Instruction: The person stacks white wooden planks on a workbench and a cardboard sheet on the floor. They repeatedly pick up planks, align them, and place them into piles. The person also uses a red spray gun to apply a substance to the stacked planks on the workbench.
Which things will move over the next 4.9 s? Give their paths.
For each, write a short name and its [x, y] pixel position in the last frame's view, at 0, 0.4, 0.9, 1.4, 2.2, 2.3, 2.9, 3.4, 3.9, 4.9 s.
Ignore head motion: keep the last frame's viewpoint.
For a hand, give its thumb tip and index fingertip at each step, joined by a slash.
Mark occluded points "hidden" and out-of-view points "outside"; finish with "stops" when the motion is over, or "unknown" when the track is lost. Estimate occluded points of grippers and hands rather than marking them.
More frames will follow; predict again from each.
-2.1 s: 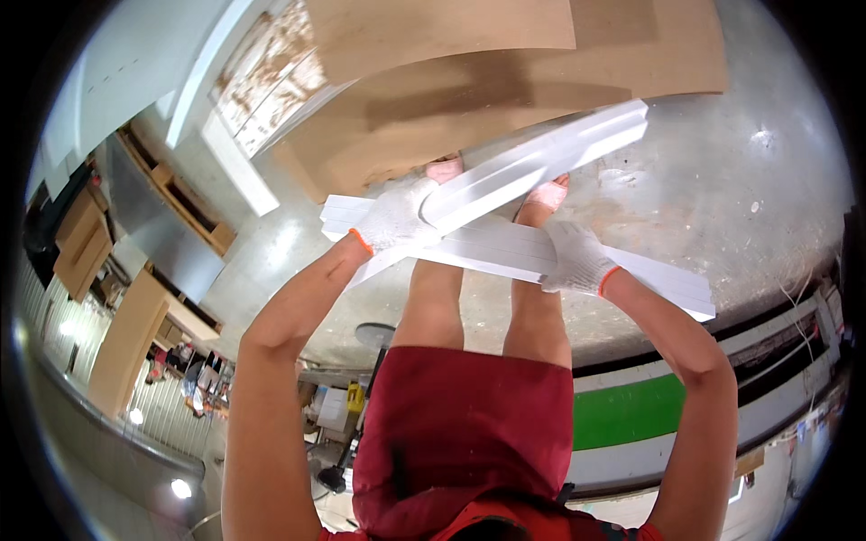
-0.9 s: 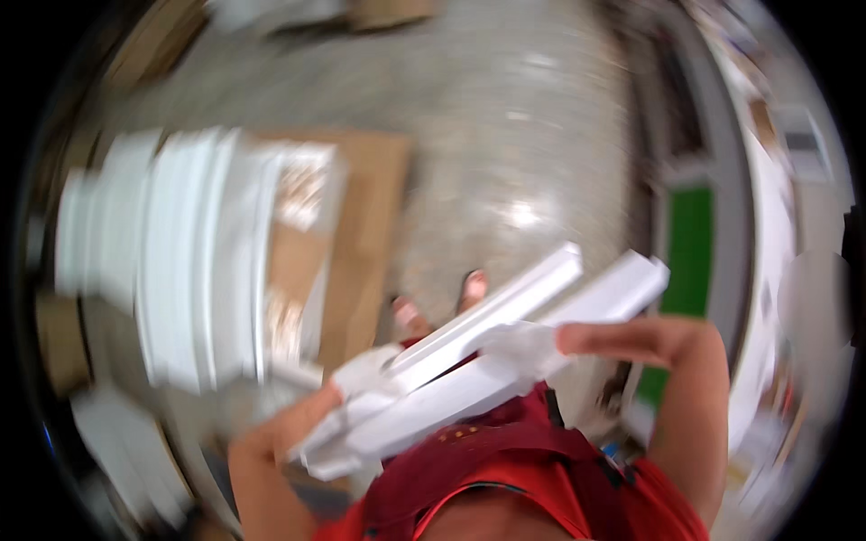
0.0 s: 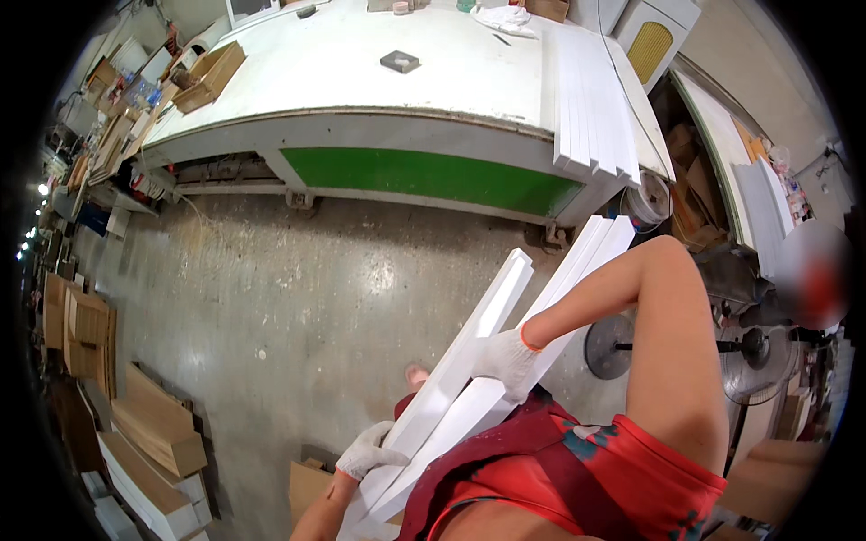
bundle of white planks: [440, 385] [426, 286] [435, 194] [434, 134] [483, 118] [487, 105] [543, 93] [551, 90] [551, 90] hidden
bundle of white planks: [511, 354] [495, 235] [521, 116] [536, 90] [566, 77] [566, 77] [566, 77] [566, 77] [566, 77] hidden
left hand: [408, 462]/[406, 434] [367, 366]/[378, 336] [392, 246]/[400, 229] [434, 153]/[433, 159] [479, 103]/[481, 108] [485, 86]/[492, 96] [552, 64]/[541, 66] [466, 132]/[466, 136] [416, 183]/[415, 182] [373, 314]/[373, 312]
right hand: [515, 395]/[478, 385] [500, 272]/[472, 254] [537, 129]/[502, 126] [543, 76]/[528, 79] [512, 124]/[498, 125] [488, 119]/[472, 119] [569, 107]/[536, 100] [583, 156]/[563, 139] [524, 116]/[491, 113] [359, 165]/[357, 176]

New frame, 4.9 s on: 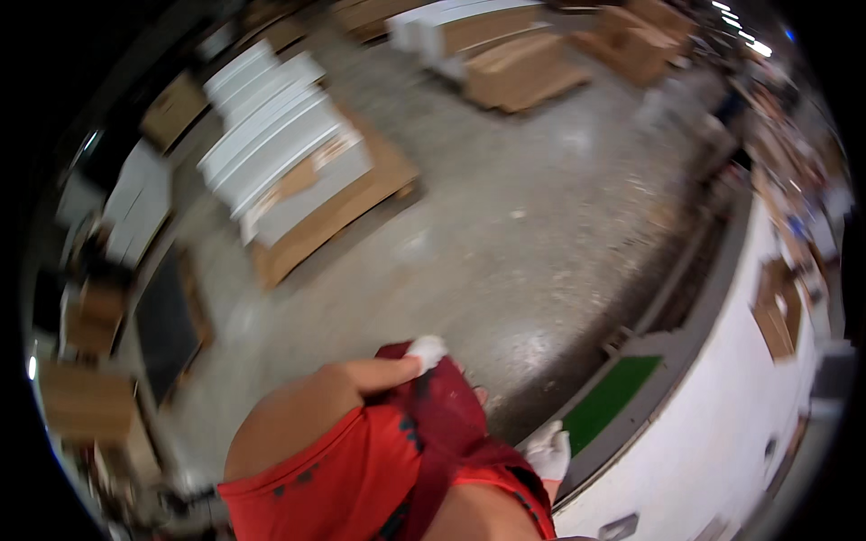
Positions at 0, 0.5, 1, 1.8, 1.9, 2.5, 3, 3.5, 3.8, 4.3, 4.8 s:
single white plank: hidden [283, 174] [283, 174] [283, 174] [283, 174] [283, 174] [287, 186] [295, 199] stops
left hand: [443, 347]/[443, 349] [342, 349]/[340, 350] [306, 328]/[305, 328] [285, 288]/[289, 286] [273, 277]/[277, 274] [287, 237]/[293, 237] [298, 232]/[303, 235] [299, 231]/[305, 234] [299, 229]/[304, 233] [301, 233]/[306, 238] [297, 241]/[302, 242]
right hand: [566, 433]/[559, 425] [509, 333]/[496, 333] [515, 326]/[510, 327] [362, 156]/[366, 157] [347, 170]/[351, 175] [288, 175]/[283, 169] [292, 180]/[289, 176] [288, 170]/[287, 167] [292, 169]/[291, 165] [294, 169]/[290, 166] [302, 163]/[296, 159]

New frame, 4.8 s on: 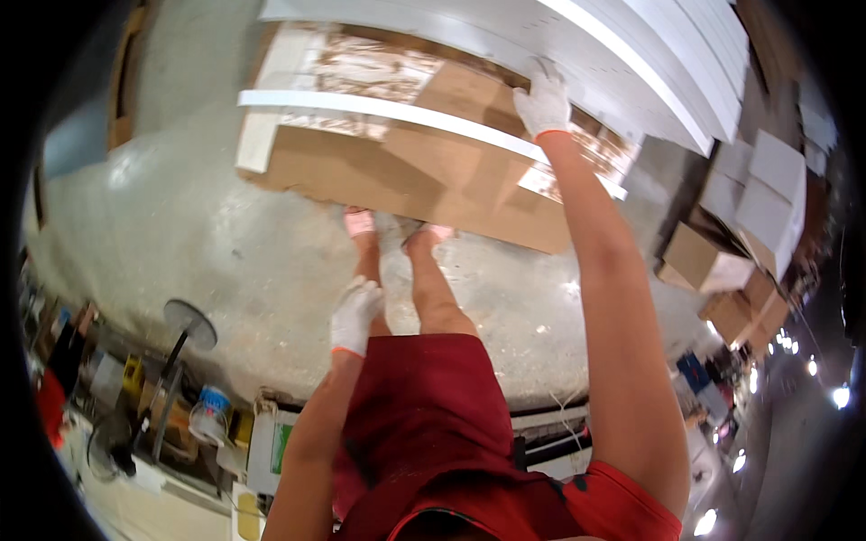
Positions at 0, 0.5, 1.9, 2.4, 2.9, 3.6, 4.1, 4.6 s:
single white plank: [447, 122] [447, 122] [447, 122] [447, 122] [447, 122] [422, 100] [425, 108] [399, 154]
single white plank: hidden hidden [426, 74] [401, 82] [403, 79] [409, 87] [413, 94] [389, 140]
left hand: [356, 293]/[361, 281] [284, 92]/[280, 77] [251, 56]/[244, 52] [251, 77]/[256, 68] [245, 58]/[251, 62] [241, 122]/[242, 114] [305, 222]/[309, 214] [350, 266]/[357, 259]
right hand: [529, 91]/[532, 61] [635, 133]/[638, 133] [573, 143]/[585, 115] [468, 109]/[463, 76] [449, 102]/[447, 66] [435, 118]/[440, 75] [442, 128]/[445, 87] [447, 190]/[460, 155]

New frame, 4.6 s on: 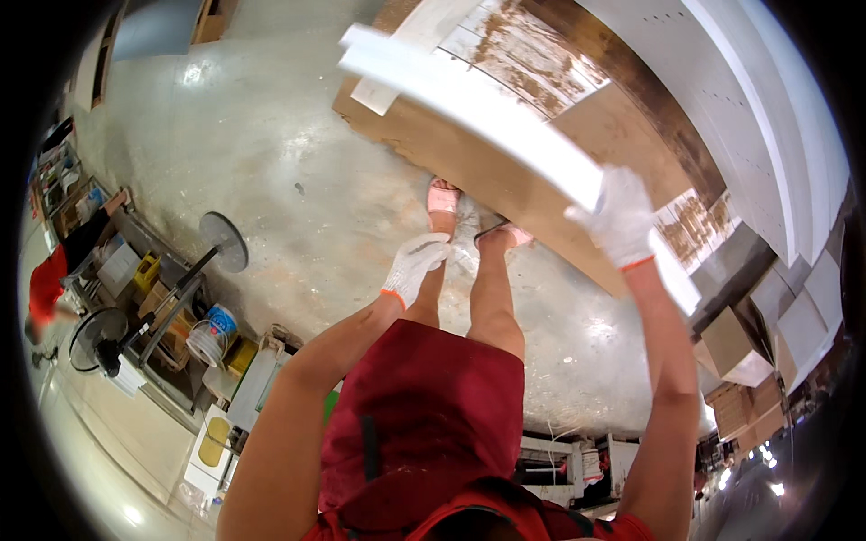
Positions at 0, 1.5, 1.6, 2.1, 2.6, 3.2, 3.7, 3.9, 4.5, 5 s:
single white plank: [539, 154] [533, 180] [533, 180] [533, 180] [533, 180] hidden hidden hidden hidden hidden
single white plank: [548, 139] [541, 177] [541, 177] [541, 177] [541, 177] hidden hidden hidden hidden hidden
set of four long white planks: [724, 61] [724, 61] [724, 61] [724, 61] [719, 72] [739, 102] [686, 122] [629, 124] [629, 147] [625, 147]
set of three long white planks: hidden [697, 77] [697, 77] [697, 77] hidden hidden [691, 84] [649, 83] [646, 98] [646, 98]
left hand: [439, 247]/[446, 241] [466, 291]/[472, 279] [470, 286]/[477, 273] [509, 268]/[524, 266] [667, 57]/[654, 9] [675, 12]/[637, 2] [601, 64]/[593, 52] [563, 100]/[561, 97] [549, 129]/[538, 134] [545, 117]/[531, 123]
right hand: [575, 211]/[601, 182] [553, 267]/[556, 241] [664, 212]/[693, 185] [731, 121]/[760, 101] [727, 123]/[750, 97] [730, 135]/[752, 108] [685, 177]/[706, 156] [636, 186]/[661, 161] [630, 202]/[656, 170] [635, 169]/[664, 150]

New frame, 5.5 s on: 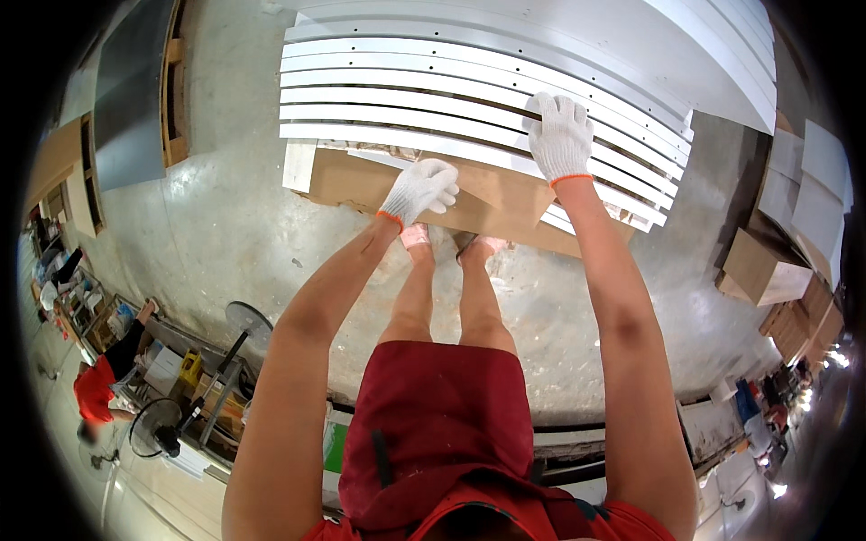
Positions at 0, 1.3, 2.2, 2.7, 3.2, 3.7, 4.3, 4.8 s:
set of four long white planks: [480, 124] [458, 125] stops
set of three long white planks: [494, 69] [497, 66] [492, 59] [490, 100] [488, 100] [477, 86] [471, 67] [480, 72]
left hand: [452, 167]/[452, 172] [432, 79]/[439, 41] [425, 70]/[446, 23] [431, 72]/[425, 58] [447, 132]/[451, 83] [361, 110]/[350, 101] [315, 81]/[306, 82] [302, 64]/[294, 66]
right hand: [537, 123]/[539, 103] [552, 98]/[566, 56] [562, 101]/[555, 66] [540, 81]/[547, 83] [549, 136]/[539, 79] [545, 122]/[538, 81] [544, 93]/[549, 60] [542, 114]/[547, 76]

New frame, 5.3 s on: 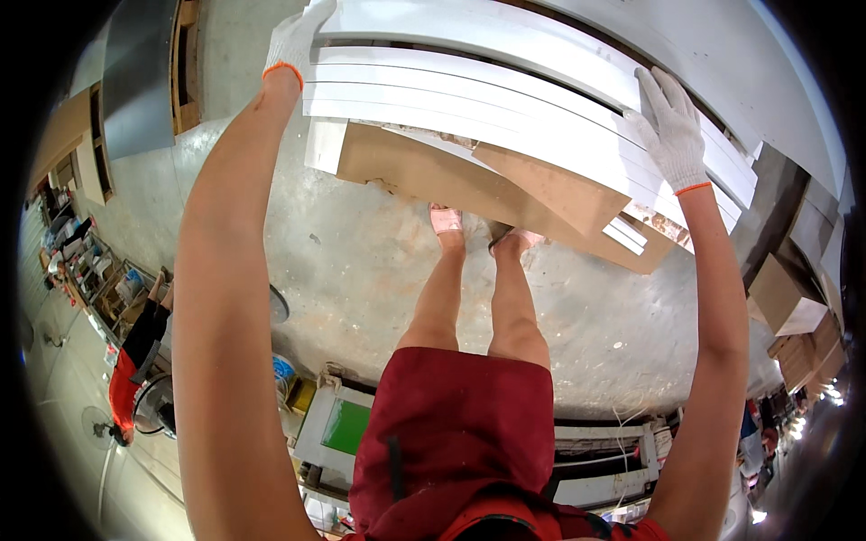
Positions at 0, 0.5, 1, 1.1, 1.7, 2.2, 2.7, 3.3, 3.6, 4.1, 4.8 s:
set of four long white planks: [521, 111] [521, 111] [521, 111] [521, 111] [521, 111] [565, 130] [555, 126] [548, 127] [542, 148] [509, 165] [513, 234]
set of three long white planks: [541, 43] [541, 50] [551, 42] [552, 41] [552, 57] stops
left hand: [335, 1]/[332, 12] [318, 10]/[316, 20] [355, 57]/[307, 37] [375, 97]/[322, 76] [445, 138]/[400, 102] [317, 68]/[315, 58] [324, 51]/[322, 54] [303, 38]/[305, 41] [289, 41]/[293, 44] [297, 35]/[308, 38] [245, 122]/[263, 117]
right hand: [630, 114]/[645, 72] [620, 106]/[624, 72] [601, 77]/[627, 44] [602, 70]/[628, 42] [565, 178]/[581, 127] [713, 228]/[722, 222] [732, 203]/[727, 205] [726, 202]/[719, 203] [711, 231]/[705, 229] [678, 255]/[668, 247] [661, 283]/[655, 274]

